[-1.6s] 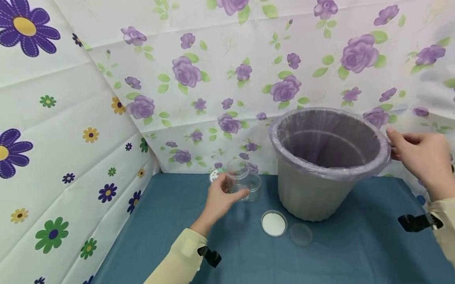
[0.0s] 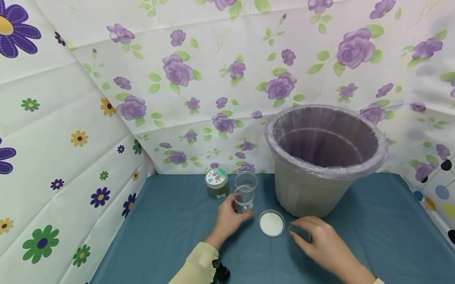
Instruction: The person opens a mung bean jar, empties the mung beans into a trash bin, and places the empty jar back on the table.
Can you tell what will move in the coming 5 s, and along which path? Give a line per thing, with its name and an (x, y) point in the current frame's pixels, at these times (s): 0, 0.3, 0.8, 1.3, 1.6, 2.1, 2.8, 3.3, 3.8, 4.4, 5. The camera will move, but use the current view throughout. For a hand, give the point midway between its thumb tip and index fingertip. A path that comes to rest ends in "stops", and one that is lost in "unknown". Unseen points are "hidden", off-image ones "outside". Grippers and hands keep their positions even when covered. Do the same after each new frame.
clear mung bean jar: (218, 186) (218, 186) (218, 186) (218, 186) (218, 187) (217, 185) (212, 192) (206, 210) (228, 224) (256, 233) (260, 232)
jar lid with floral label and white inside: (217, 177) (217, 177) (217, 177) (217, 177) (216, 177) (216, 177) (211, 184) (203, 201) (228, 214) (266, 226) (272, 228)
left hand: (244, 201) (244, 201) (235, 201) (205, 188) (212, 183) (215, 182) (212, 186) (207, 202) (230, 213) (257, 226) (260, 226)
right hand: (285, 229) (285, 230) (284, 228) (286, 220) (287, 220) (289, 221) (288, 222) (280, 222) (280, 222) (262, 219) (260, 225)

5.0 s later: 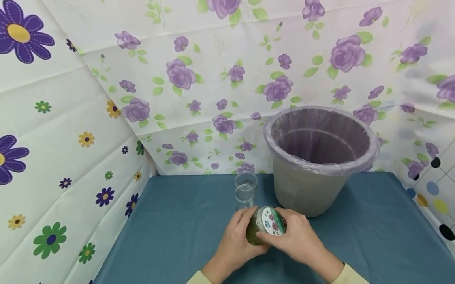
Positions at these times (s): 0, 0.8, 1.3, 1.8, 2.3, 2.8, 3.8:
clear mung bean jar: (260, 226) (259, 228) (258, 228) (256, 233) (255, 235) (253, 234) (232, 219)
jar lid with floral label and white inside: (272, 222) (272, 225) (271, 225) (270, 230) (268, 232) (268, 233) (270, 224)
left hand: (260, 222) (262, 225) (260, 226) (258, 229) (256, 231) (255, 231) (233, 215)
right hand: (260, 221) (261, 221) (260, 221) (259, 226) (258, 227) (256, 229) (262, 220)

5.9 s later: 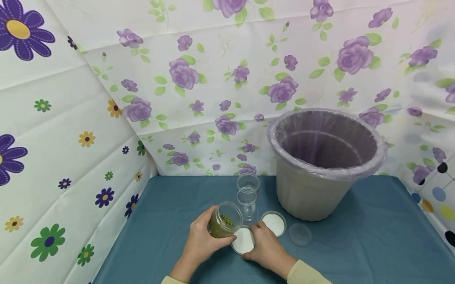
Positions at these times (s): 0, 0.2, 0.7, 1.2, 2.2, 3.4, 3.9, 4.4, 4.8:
clear mung bean jar: (224, 221) (223, 220) (217, 213) (218, 201) (216, 172) (225, 151) (243, 116) (268, 103) (282, 105)
left hand: (226, 219) (226, 219) (220, 210) (220, 199) (220, 171) (228, 150) (242, 116) (264, 103) (277, 104)
right hand: (241, 238) (241, 238) (250, 227) (272, 202) (341, 128) (371, 140) stops

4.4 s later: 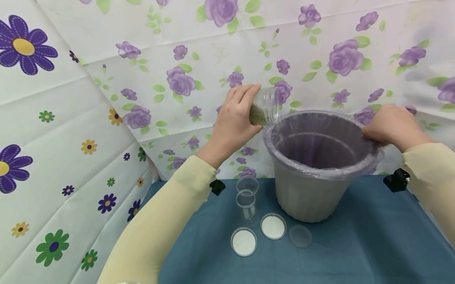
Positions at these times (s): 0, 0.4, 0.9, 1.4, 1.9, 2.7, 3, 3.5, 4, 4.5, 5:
clear mung bean jar: (261, 106) (275, 108) (276, 108) (270, 108) (272, 108) (276, 110) stops
left hand: (257, 107) (269, 107) (269, 108) (265, 108) (266, 106) (269, 102) stops

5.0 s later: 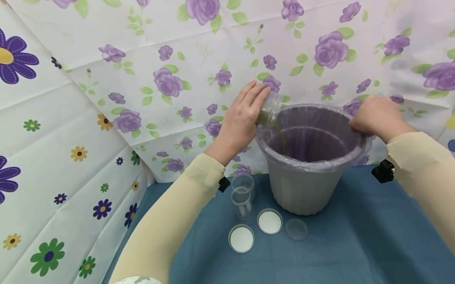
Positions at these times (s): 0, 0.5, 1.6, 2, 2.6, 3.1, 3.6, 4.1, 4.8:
clear mung bean jar: (267, 108) (268, 108) (269, 108) (269, 108) (271, 110) (270, 110) (272, 111) (274, 111) (276, 112)
left hand: (256, 99) (256, 98) (258, 98) (259, 98) (262, 99) (262, 100) (264, 100) (267, 100) (269, 101)

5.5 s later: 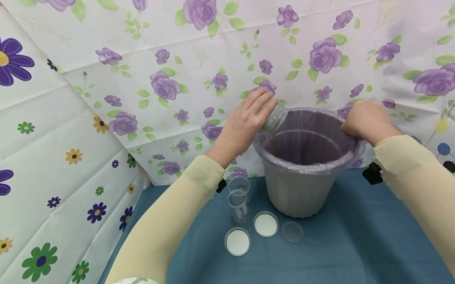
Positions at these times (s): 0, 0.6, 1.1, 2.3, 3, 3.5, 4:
left hand: (265, 106) (266, 108) (267, 107) (266, 106) (264, 109) (255, 108) (258, 118)

